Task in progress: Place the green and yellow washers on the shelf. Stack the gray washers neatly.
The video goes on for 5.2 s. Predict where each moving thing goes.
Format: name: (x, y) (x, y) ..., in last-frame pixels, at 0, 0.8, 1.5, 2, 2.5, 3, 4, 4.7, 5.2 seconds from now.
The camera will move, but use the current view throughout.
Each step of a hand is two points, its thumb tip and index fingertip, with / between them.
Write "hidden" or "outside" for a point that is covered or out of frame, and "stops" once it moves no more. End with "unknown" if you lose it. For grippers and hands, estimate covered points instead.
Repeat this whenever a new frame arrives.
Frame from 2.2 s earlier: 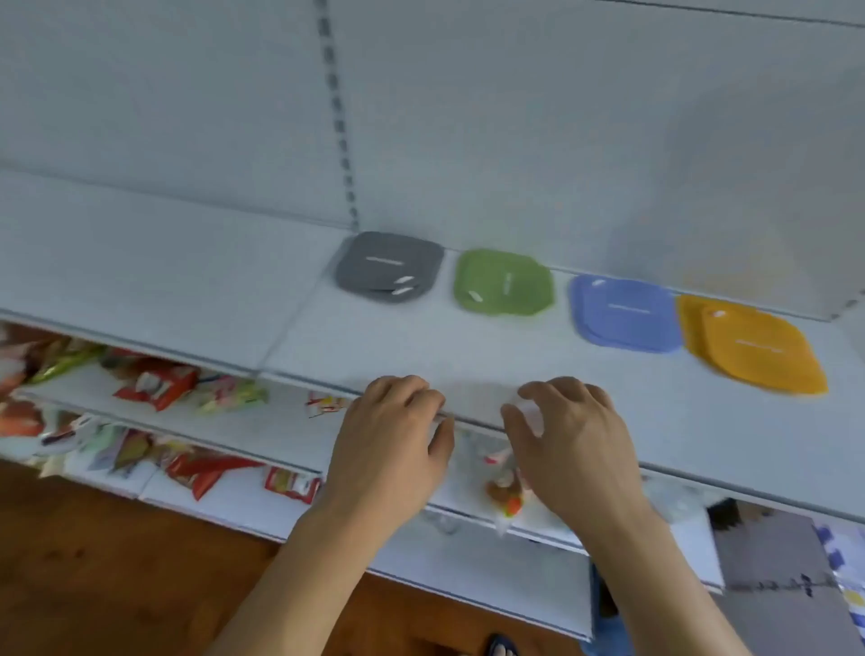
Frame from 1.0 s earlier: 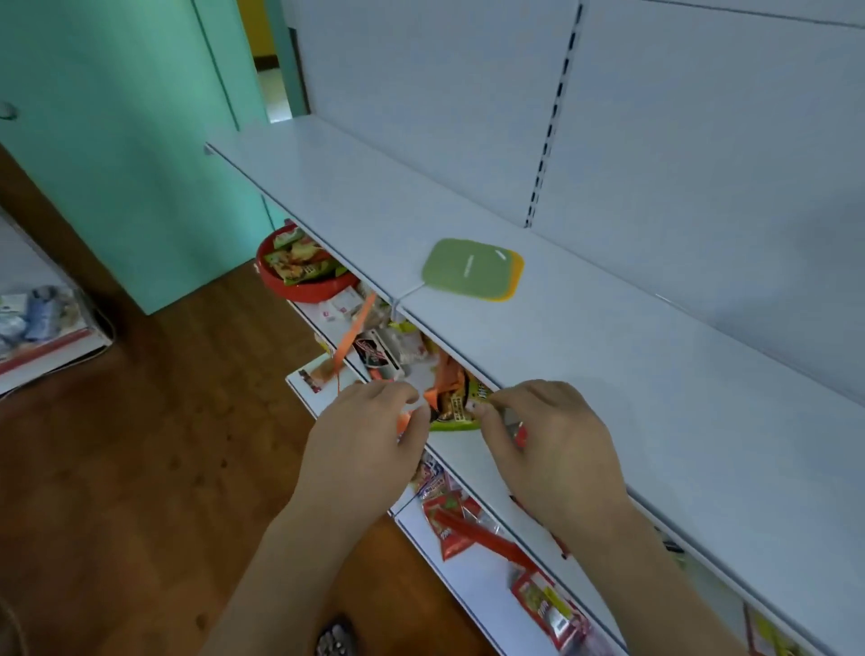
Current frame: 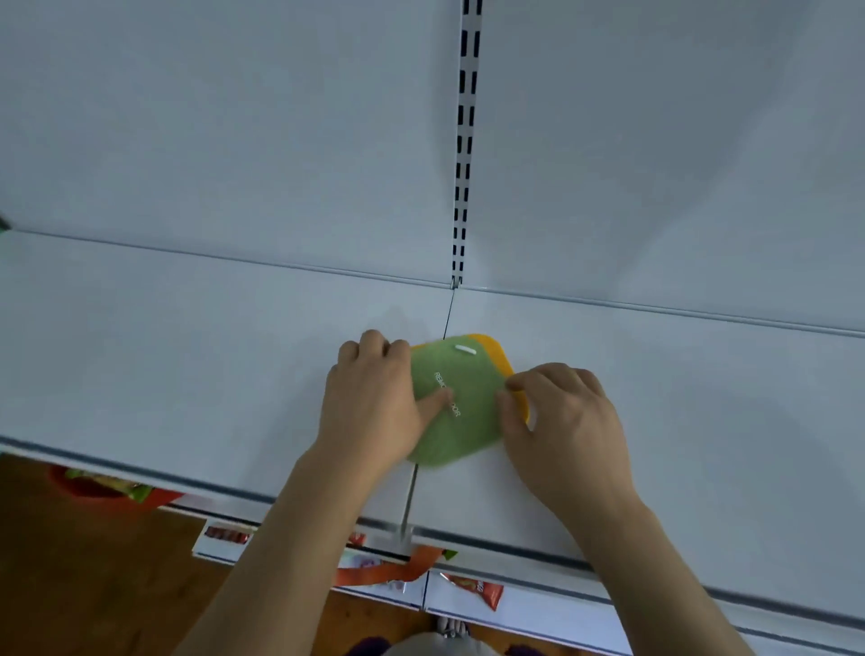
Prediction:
green silicone washer: (453, 400) (366, 381) (650, 459) outside outside outside outside stops
yellow silicone washer: (500, 363) (465, 393) (827, 566) outside outside outside outside outside outside
left hand: (451, 394)/(404, 359) (332, 360)/(341, 341) (596, 420)/(616, 408) outside outside outside outside outside outside
right hand: (513, 399)/(516, 403) (473, 390)/(514, 394) outside outside outside outside outside outside outside

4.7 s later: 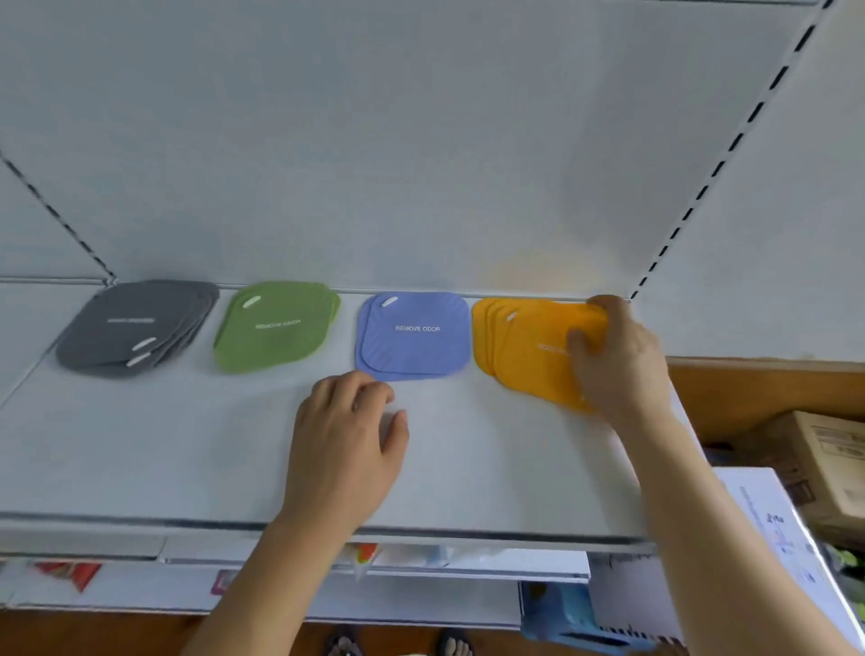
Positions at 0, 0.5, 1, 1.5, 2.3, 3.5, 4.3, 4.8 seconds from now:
gray silicone washer: (132, 323) (132, 323) (132, 323) (132, 323) (111, 333) (48, 350) (31, 296) (47, 271)
gray silicone washer: hidden hidden hidden hidden (73, 312) (73, 312) (53, 356) (55, 348)
left hand: (393, 420)/(381, 412) (375, 435)/(371, 438) (133, 460)/(133, 451) (81, 382)/(81, 378) (48, 341)/(58, 360) outside outside outside
right hand: (579, 339)/(591, 313) (474, 384)/(480, 357) (229, 447)/(245, 442) (160, 358)/(163, 340) (47, 384)/(46, 369) (154, 372)/(157, 360) (35, 348)/outside (88, 345)/(71, 346)

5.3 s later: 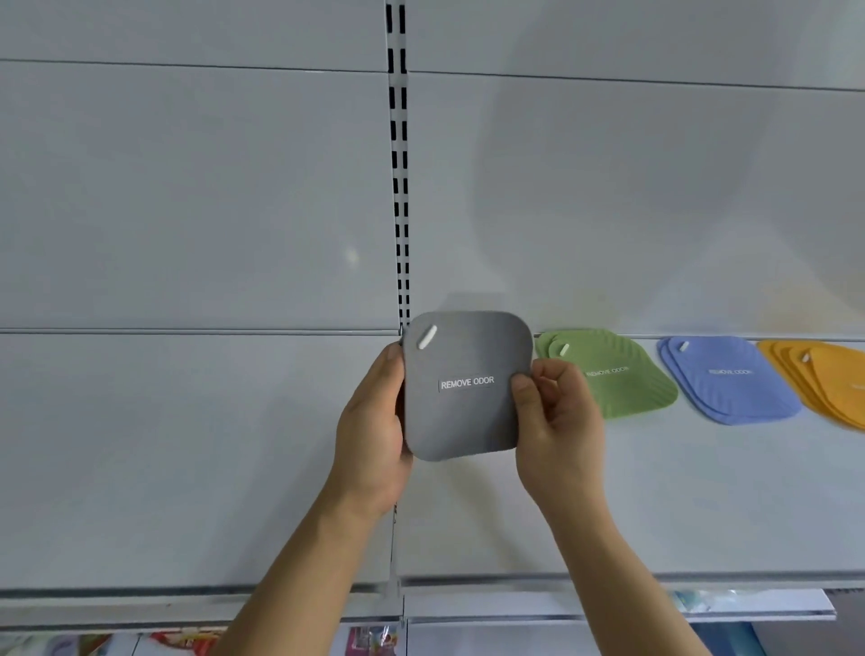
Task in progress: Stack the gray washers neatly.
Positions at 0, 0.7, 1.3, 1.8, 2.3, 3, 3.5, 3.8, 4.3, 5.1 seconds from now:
gray silicone washer: (466, 384) (411, 397) (384, 392) (408, 375) hidden hidden hidden hidden hidden hidden
gray silicone washer: hidden (492, 373) (484, 379) (527, 423) (463, 426) (468, 421) (447, 406) (371, 385) (392, 392) (426, 389)
gray silicone washer: hidden hidden hidden (468, 337) (468, 337) (468, 337) (468, 337) (468, 337) (473, 370) (506, 421)
left hand: (406, 352)/(440, 348) (370, 357)/(389, 360) (332, 357)/(357, 362) (355, 333)/(388, 335) (448, 369)/(455, 356) (442, 376)/(454, 368) (415, 380)/(418, 360) (332, 359)/(329, 345) (360, 365)/(359, 356) (390, 371)/(403, 348)
right hand: (521, 383)/(520, 383) (516, 387)/(527, 372) (504, 405)/(527, 411) (559, 398)/(533, 366) (459, 394)/(484, 351) (507, 391)/(506, 379) (517, 382)/(519, 375) (490, 395)/(525, 391) (491, 395)/(530, 399) (560, 372)/(518, 367)

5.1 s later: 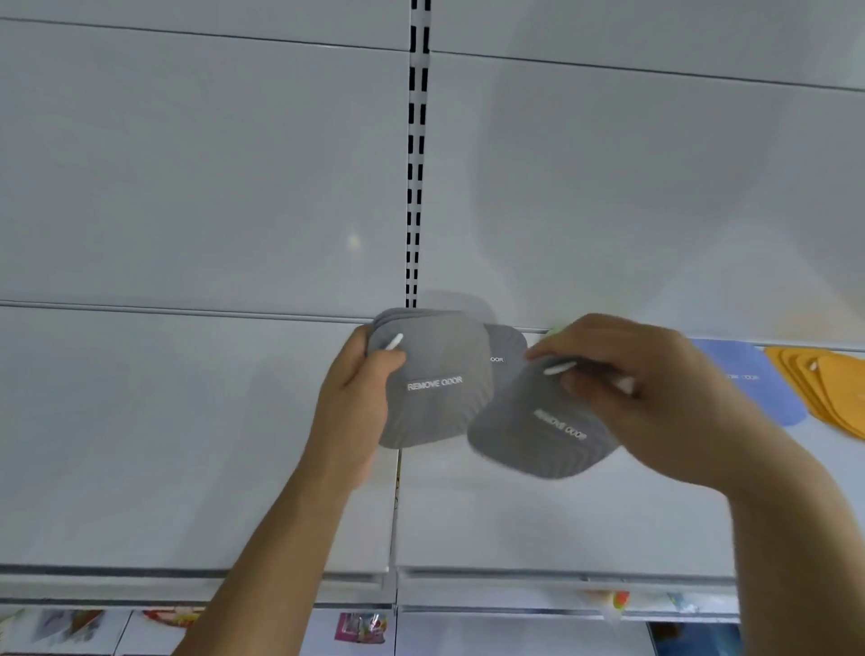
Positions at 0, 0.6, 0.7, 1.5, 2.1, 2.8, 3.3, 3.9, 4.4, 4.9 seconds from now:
gray silicone washer: (547, 422) (476, 433) (478, 437) (407, 417) (404, 404) hidden hidden hidden hidden hidden
gray silicone washer: (506, 350) (506, 350) (506, 350) (481, 357) (491, 390) (499, 409) (501, 391) (502, 394) (503, 385) (490, 367)
left hand: (397, 362)/(411, 338) (420, 376)/(463, 363) (419, 364)/(460, 360) (369, 372)/(377, 368) (379, 341)/(405, 344) (470, 390)/(469, 361) (468, 394)/(466, 365) (461, 394)/(466, 372) (464, 391)/(468, 375) (449, 368)/(440, 365)
right hand: (572, 371)/(530, 364) (481, 381)/(485, 379) (478, 379)/(482, 377) (498, 385)/(518, 381) (524, 371)/(513, 373) (513, 410)/(530, 391) (527, 405)/(533, 389) (526, 412)/(533, 382) (531, 410)/(531, 392) (524, 392)/(525, 377)

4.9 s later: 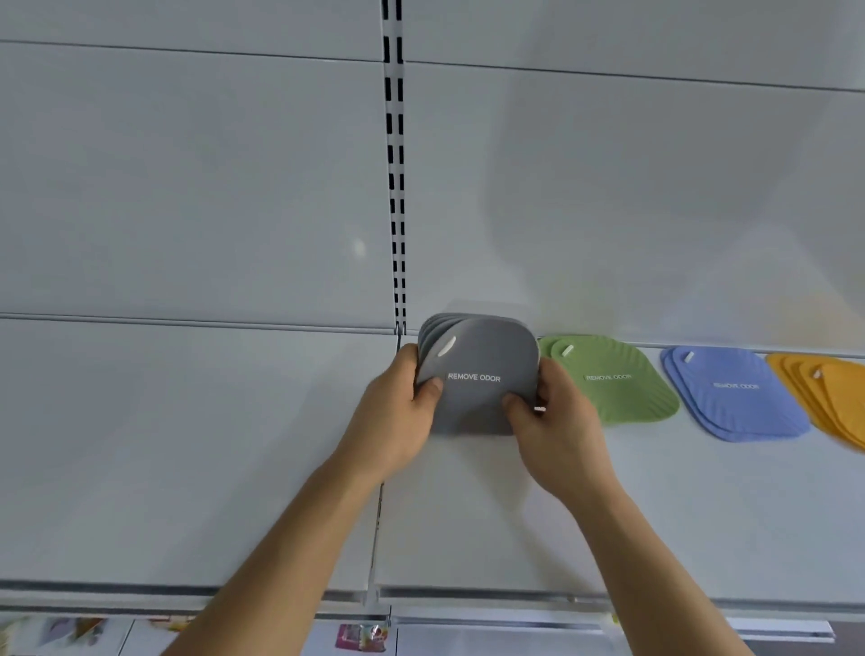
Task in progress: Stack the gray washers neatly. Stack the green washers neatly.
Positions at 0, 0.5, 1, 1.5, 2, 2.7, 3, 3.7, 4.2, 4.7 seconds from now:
green silicone washer: (612, 379) (612, 379) (612, 379) (612, 379) (612, 379) (612, 379) (612, 379) (634, 415) (546, 442) (569, 415)
gray silicone washer: (477, 377) (460, 367) (462, 365) (459, 365) stops
green silicone washer: hidden hidden hidden hidden hidden hidden hidden (642, 368) (615, 378) (691, 346)
left hand: (436, 378)/(428, 375) (419, 362)/(409, 342) (421, 362)/(415, 345) (445, 418)/(417, 384) (439, 409)/(419, 377) (528, 417)/(514, 408) (603, 429)/(575, 428) (599, 399)/(577, 388) (506, 443)/(511, 433) (534, 406)/(547, 377)
right hand: (513, 402)/(513, 387) (498, 378)/(496, 355) (497, 378)/(499, 348) (481, 418)/(502, 395) (485, 408)/(504, 396) (615, 412)/(638, 413) (627, 398)/(649, 401) (685, 442)/(674, 435) (648, 400)/(655, 396) (687, 410)/(691, 395)

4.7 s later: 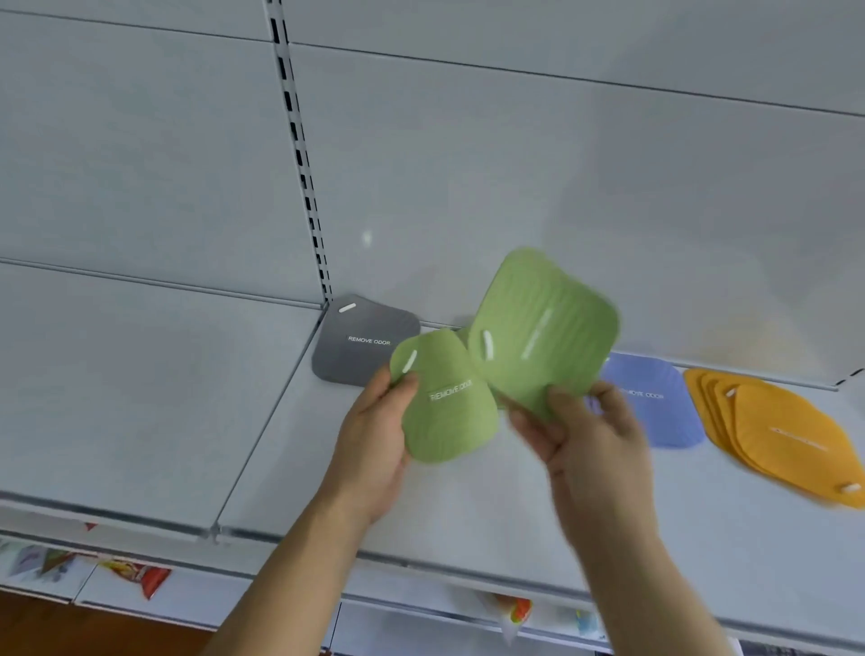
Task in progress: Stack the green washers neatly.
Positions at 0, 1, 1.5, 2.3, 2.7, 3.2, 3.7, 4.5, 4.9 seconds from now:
green silicone washer: (543, 334) (478, 414) (416, 398) hidden hidden hidden hidden hidden hidden
green silicone washer: hidden (504, 342) (504, 342) (478, 416) (473, 430) (433, 408) (423, 409) hidden hidden
green silicone washer: hidden hidden hidden (483, 332) (483, 332) (483, 332) (497, 362) (480, 435) (471, 440)
left hand: (414, 383)/(433, 358) (452, 383)/(466, 373) (388, 367)/(402, 368) (447, 369)/(474, 369) (433, 364)/(470, 369) (408, 366)/(426, 359) (394, 365)/(410, 360) (429, 361)/(457, 361) (445, 374)/(459, 366)
right hand: (549, 400)/(553, 385) (537, 389)/(533, 382) (523, 389)/(557, 404) (503, 385)/(473, 378) (478, 385)/(475, 361) (527, 395)/(553, 388) (540, 407)/(541, 381) (490, 392)/(450, 382) (470, 382)/(471, 364)

